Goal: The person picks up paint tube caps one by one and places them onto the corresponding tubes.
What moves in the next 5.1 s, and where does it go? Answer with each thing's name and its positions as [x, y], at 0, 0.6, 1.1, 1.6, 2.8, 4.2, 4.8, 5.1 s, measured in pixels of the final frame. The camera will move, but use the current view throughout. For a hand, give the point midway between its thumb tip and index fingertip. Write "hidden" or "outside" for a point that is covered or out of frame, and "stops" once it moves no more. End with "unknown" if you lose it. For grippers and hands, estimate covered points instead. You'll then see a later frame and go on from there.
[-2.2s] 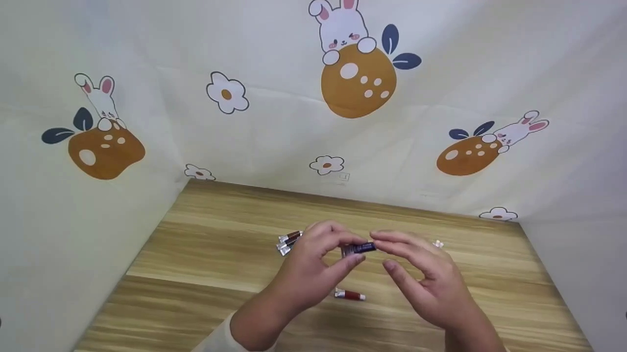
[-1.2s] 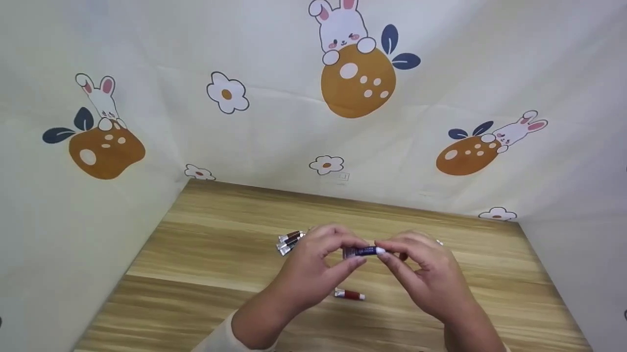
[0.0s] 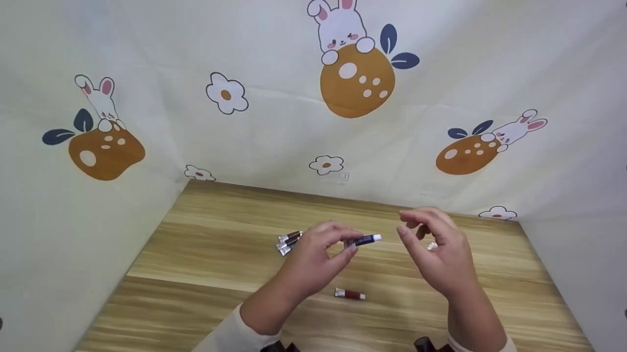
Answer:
dark blue paint tube: [363, 241] [361, 254] [357, 270] [352, 278] [349, 282] stops
left hand: [358, 248] [356, 260] [350, 275] [344, 284] [342, 288] [342, 289] [341, 286] [337, 275]
right hand: [396, 226] [431, 201] [436, 203] [435, 216] [429, 243] stops

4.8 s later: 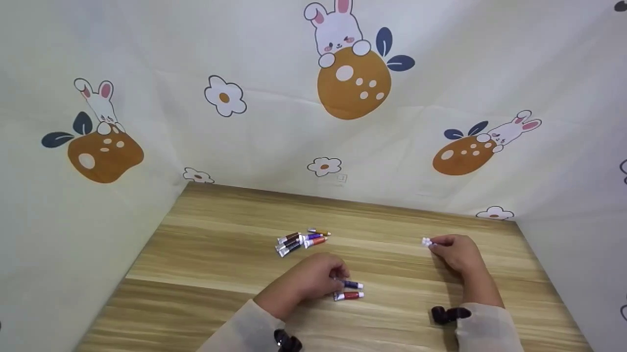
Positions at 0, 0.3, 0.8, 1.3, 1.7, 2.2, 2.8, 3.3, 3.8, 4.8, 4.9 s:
brown paint tube: [290, 237] [290, 237] [290, 237] [290, 237] [290, 237] [290, 236] [290, 237] [288, 234] [288, 226] [301, 214] [303, 214]
small white tube cap: [433, 242] [433, 242] [440, 236] [441, 226] [440, 225] [432, 222] [423, 222] [420, 221] [417, 223] [412, 227] [411, 228]
left hand: [340, 287] [335, 276] [321, 256] [306, 241] [294, 235] [289, 238] [289, 242] [287, 239] [290, 230] [299, 219] [302, 218]
right hand: [427, 248] [428, 248] [435, 239] [434, 229] [434, 226] [428, 225] [419, 224] [416, 223] [413, 226] [408, 230] [408, 232]

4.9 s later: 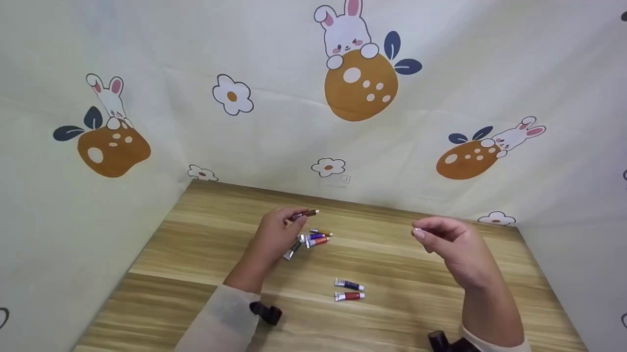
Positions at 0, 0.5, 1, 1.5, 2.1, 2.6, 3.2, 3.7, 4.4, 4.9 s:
brown paint tube: [307, 213] [321, 215] [331, 218] [341, 222] [351, 230] [357, 236] [363, 243] [367, 247] stops
small white tube cap: [414, 230] [411, 236] [410, 246] [409, 248] [403, 249] [400, 248] [396, 247] [392, 248] [385, 251] [383, 251]
left hand: [305, 217] [320, 218] [330, 221] [337, 225] [347, 234] [353, 241] [358, 248] [362, 252] stops
right hand: [410, 234] [409, 239] [410, 251] [406, 252] [400, 253] [395, 250] [390, 251] [385, 252] [380, 254] [377, 255]

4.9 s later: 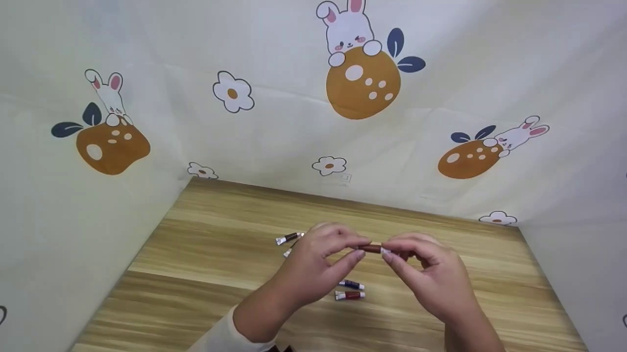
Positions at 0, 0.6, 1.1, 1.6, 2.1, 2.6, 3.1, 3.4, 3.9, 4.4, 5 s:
right hand: [378, 255] [378, 253] [383, 258] [388, 256] [388, 244] [386, 251] [377, 251] [375, 250] [378, 253] [381, 256] [384, 261]

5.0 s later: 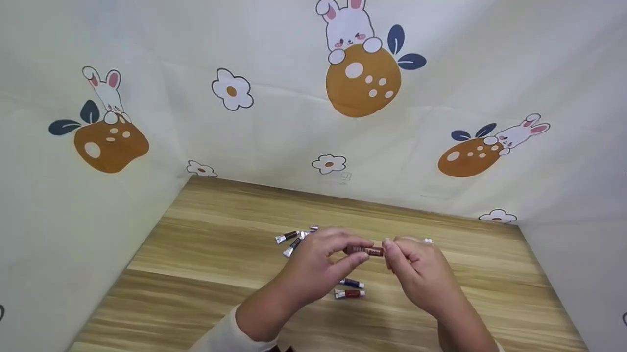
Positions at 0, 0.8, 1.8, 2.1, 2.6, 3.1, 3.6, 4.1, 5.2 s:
brown paint tube: [369, 250] [365, 244] [342, 242] [344, 247] [343, 259] [342, 263] stops
small white tube cap: hidden [380, 243] [355, 243] [355, 247] [354, 261] [352, 266] stops
left hand: [367, 255] [359, 248] [335, 245] [336, 251] [336, 262] [335, 266] stops
right hand: [384, 259] [377, 248] [408, 217] [420, 213] [428, 220] [429, 226] [427, 229] [423, 235] [420, 243]

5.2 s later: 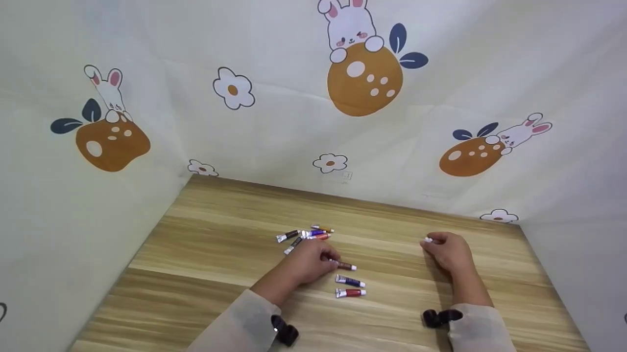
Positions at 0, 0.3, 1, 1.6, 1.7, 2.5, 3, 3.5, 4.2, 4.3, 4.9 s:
black paint tube: [289, 236] [289, 236] [289, 236] [289, 236] [289, 236] [289, 236] [291, 235] [291, 233] [290, 230] [290, 229] [292, 223]
small white tube cap: [429, 240] [429, 239] [428, 239] [428, 235] [428, 235] [430, 231] [429, 230] [428, 230] [428, 230] [428, 229] [427, 223]
left hand: [335, 267] [335, 267] [326, 253] [310, 238] [307, 236] [299, 237] [296, 240] [294, 236] [293, 233] [293, 231] [295, 225]
right hand: [422, 242] [423, 242] [422, 240] [425, 237] [425, 237] [425, 233] [425, 233] [424, 233] [424, 232] [424, 231] [422, 225]

